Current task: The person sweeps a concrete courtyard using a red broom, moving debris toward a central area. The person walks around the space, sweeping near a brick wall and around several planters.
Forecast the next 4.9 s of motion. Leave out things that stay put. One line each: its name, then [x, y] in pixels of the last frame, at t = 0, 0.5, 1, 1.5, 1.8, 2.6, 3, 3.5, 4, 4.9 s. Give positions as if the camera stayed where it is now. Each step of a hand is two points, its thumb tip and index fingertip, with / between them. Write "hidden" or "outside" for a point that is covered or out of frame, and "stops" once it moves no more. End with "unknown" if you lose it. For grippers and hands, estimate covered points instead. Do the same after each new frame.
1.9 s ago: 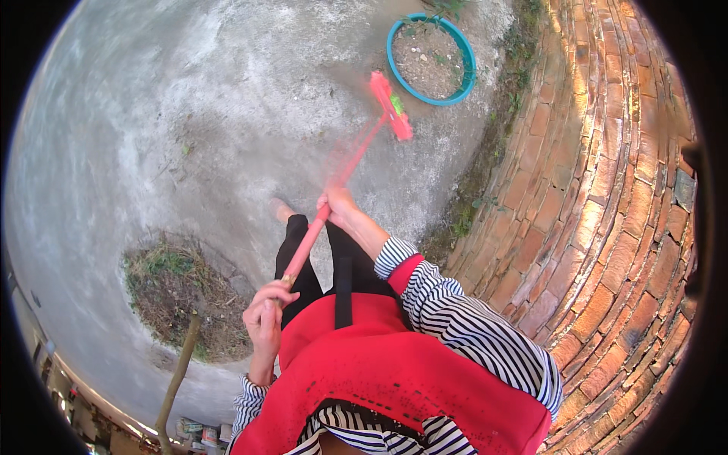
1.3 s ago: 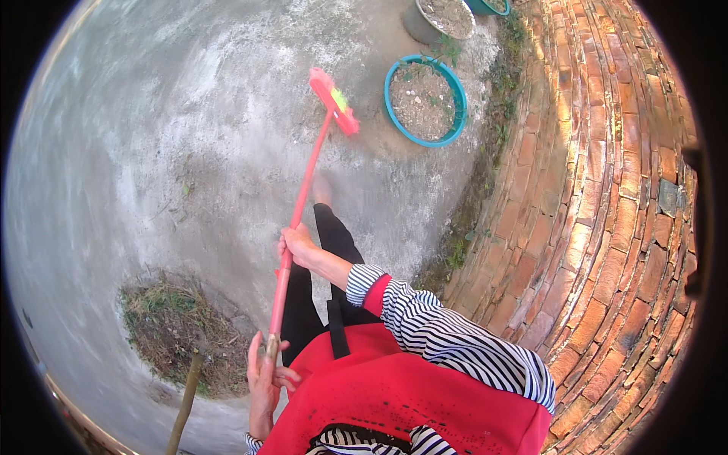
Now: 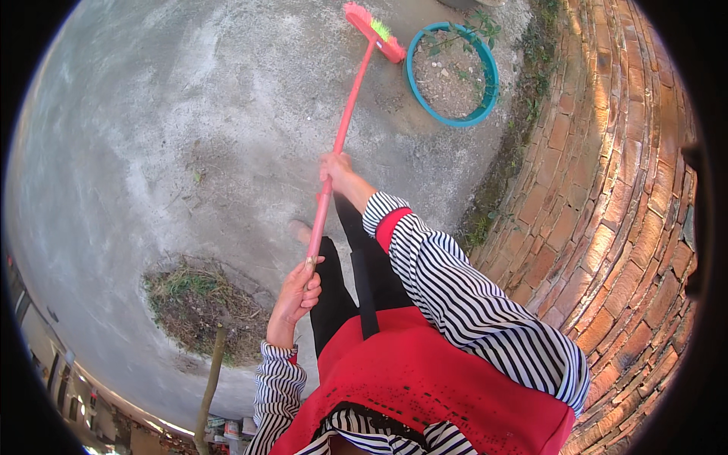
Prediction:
red broom: [345, 123] [355, 215] [456, 230] [501, 185] [519, 170] [461, 199] [439, 227] [354, 249] [384, 257] [261, 296]
left hand: [309, 266]/[322, 263] [292, 355]/[307, 349] [385, 321]/[389, 318] [467, 269]/[468, 270] [477, 238]/[479, 241] [427, 293]/[436, 296] [406, 338]/[414, 338] [370, 366]/[377, 356] [360, 347]/[367, 344] [296, 407]/[292, 389]
right hand: [321, 160]/[325, 164] [319, 246]/[322, 251] [408, 232]/[408, 235] [465, 192]/[463, 198] [481, 174]/[481, 178] [417, 214]/[417, 217] [402, 250]/[402, 252] [341, 263]/[344, 263] [365, 258]/[366, 258] [263, 303]/[268, 300]

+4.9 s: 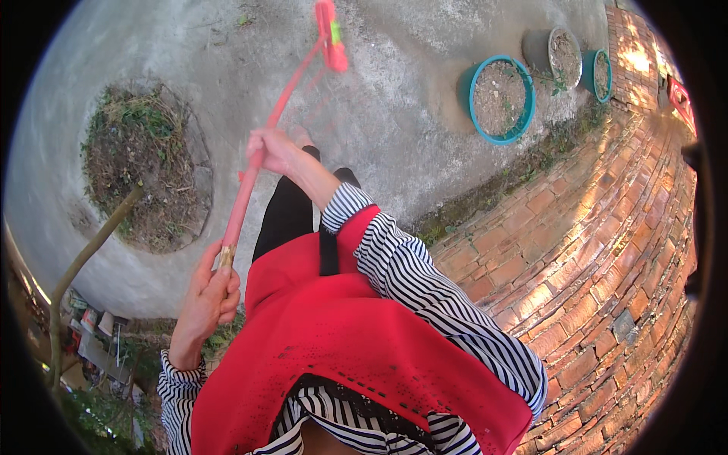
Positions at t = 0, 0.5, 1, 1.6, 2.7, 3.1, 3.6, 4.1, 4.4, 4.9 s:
red broom: [280, 107] [401, 51] [423, 36] [439, 24] [425, 23] [422, 25] [412, 43] [407, 111] [421, 137] [408, 51]
left hand: [229, 267]/[231, 243] [317, 166]/[325, 165] [358, 78]/[359, 81] [381, 68]/[383, 74] [358, 46]/[354, 46] [349, 81]/[343, 80] [294, 99]/[297, 95] [316, 139]/[320, 137] [359, 124]/[361, 128] [298, 128]/[301, 117]
right hand: [251, 134]/[259, 134] [359, 72]/[362, 75] [383, 58]/[383, 60] [405, 47]/[406, 48] [389, 36]/[389, 36] [380, 44]/[381, 46] [357, 61]/[360, 64] [363, 119]/[362, 123] [380, 132]/[380, 131] [353, 75]/[356, 77]

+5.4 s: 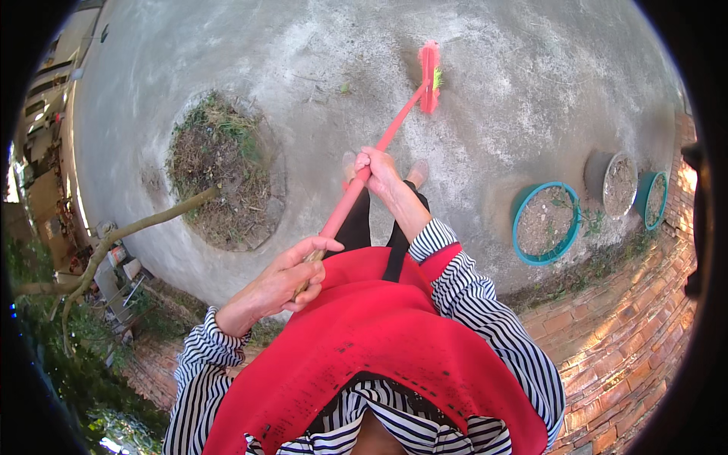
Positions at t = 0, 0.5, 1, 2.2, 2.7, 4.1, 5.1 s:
red broom: [386, 140] [412, 186] [272, 146] [298, 157] [433, 111] [467, 19] [592, 81]
left hand: [319, 267]/[335, 250] [348, 235]/[348, 224] [194, 235]/[196, 247] [227, 231]/[220, 235] [305, 153]/[289, 173] [463, 22]/[399, 31] [601, 53]/[593, 64]
right hand: [363, 151]/[366, 153] [414, 182]/[419, 188] [327, 143]/[334, 149] [312, 145]/[319, 149] [416, 117]/[416, 119] [403, 42]/[406, 43] [559, 73]/[559, 75]

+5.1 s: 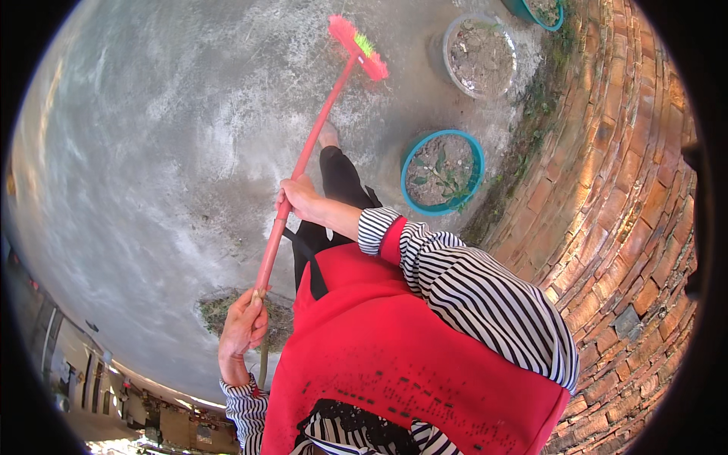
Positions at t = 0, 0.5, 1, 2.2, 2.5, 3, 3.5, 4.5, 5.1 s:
red broom: [306, 154] [376, 73] [374, 147] [488, 135] [473, 140] [417, 137] [379, 142] [383, 104] [389, 161]
left hand: [261, 292]/[272, 285] [341, 177]/[343, 173] [284, 250]/[296, 250] [424, 150]/[438, 160] [418, 184]/[426, 197] [338, 188]/[345, 180] [293, 206]/[301, 195] [318, 220]/[328, 214] [330, 240]/[337, 239]
right hand: [286, 181]/[288, 182] [358, 92]/[357, 99] [336, 169]/[336, 172] [464, 139]/[462, 138] [452, 151]/[450, 154] [393, 143]/[392, 145] [353, 152]/[354, 152] [352, 138]/[356, 139] [367, 169]/[364, 171]

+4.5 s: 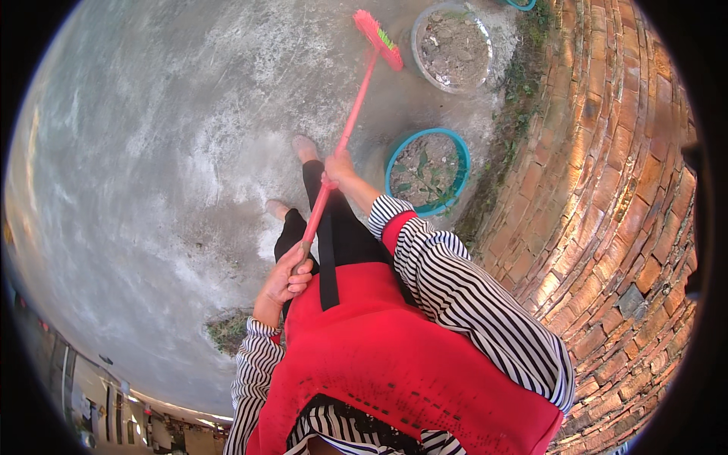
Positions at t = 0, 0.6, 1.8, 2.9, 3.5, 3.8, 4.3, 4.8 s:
red broom: [351, 121] [365, 179] [319, 245] [307, 248] [302, 192] [242, 240] [224, 204] [245, 230]
left hand: [300, 253]/[309, 244] [315, 270]/[322, 267] [276, 331]/[283, 321] [260, 337]/[268, 325] [257, 296]/[268, 284] [247, 359]/[253, 348] [241, 318]/[248, 305] [258, 335]/[268, 324]
right hand: [326, 158]/[330, 158] [346, 186]/[343, 189] [306, 237]/[302, 241] [297, 238]/[296, 241] [296, 192]/[296, 193] [249, 258]/[251, 256] [240, 219]/[241, 217] [257, 232]/[260, 241]

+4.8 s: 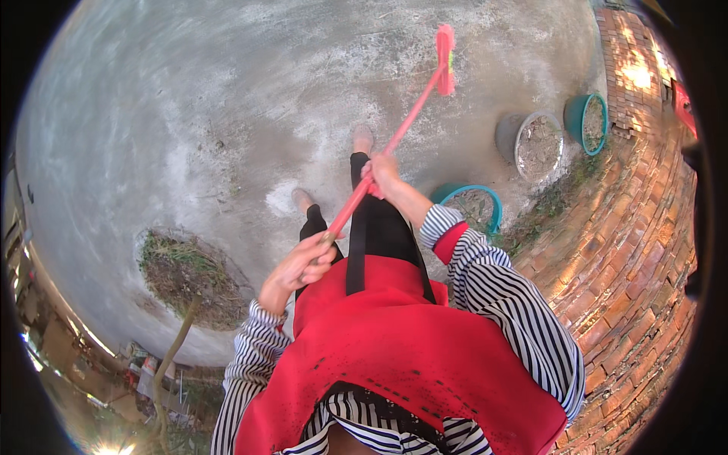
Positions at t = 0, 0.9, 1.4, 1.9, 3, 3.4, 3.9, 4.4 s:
red broom: [398, 135] [356, 243] [317, 262] [311, 232] [291, 272] [273, 271] [348, 217] [468, 149]
left hand: [329, 242]/[345, 237] [299, 326]/[311, 320] [289, 365]/[296, 355] [299, 327]/[303, 321] [237, 363]/[241, 348] [232, 355]/[237, 344] [277, 330]/[277, 311] [394, 264]/[378, 236]
right hand: [371, 153]/[368, 162] [335, 239]/[334, 244] [298, 263]/[297, 264] [303, 237]/[303, 232] [265, 280]/[264, 285] [256, 269]/[254, 275] [309, 233]/[311, 237] [404, 155]/[405, 158]

